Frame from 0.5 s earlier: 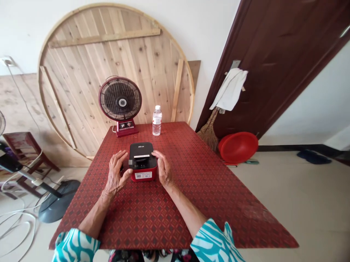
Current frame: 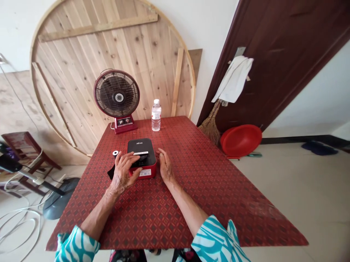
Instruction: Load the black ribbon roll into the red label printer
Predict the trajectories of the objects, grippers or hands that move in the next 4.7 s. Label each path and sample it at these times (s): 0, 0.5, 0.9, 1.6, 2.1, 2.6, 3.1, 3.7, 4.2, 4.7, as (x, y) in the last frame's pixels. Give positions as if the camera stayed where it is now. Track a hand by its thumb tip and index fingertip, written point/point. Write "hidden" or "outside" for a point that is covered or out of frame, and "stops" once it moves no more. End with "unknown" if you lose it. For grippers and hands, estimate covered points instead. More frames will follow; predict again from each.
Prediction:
black ribbon roll with white core: hidden hidden hidden hidden (141, 149) (141, 149) (141, 149) (141, 151) (140, 146) (120, 145)
left hand: (140, 168)/(140, 159) (139, 170)/(142, 165) (129, 162)/(131, 155) (129, 159)/(123, 165) (130, 161)/(124, 163) (138, 152)/(139, 151) (124, 147)/(126, 147) (140, 155)/(143, 156) (137, 150)/(139, 146) (122, 146)/(118, 147)

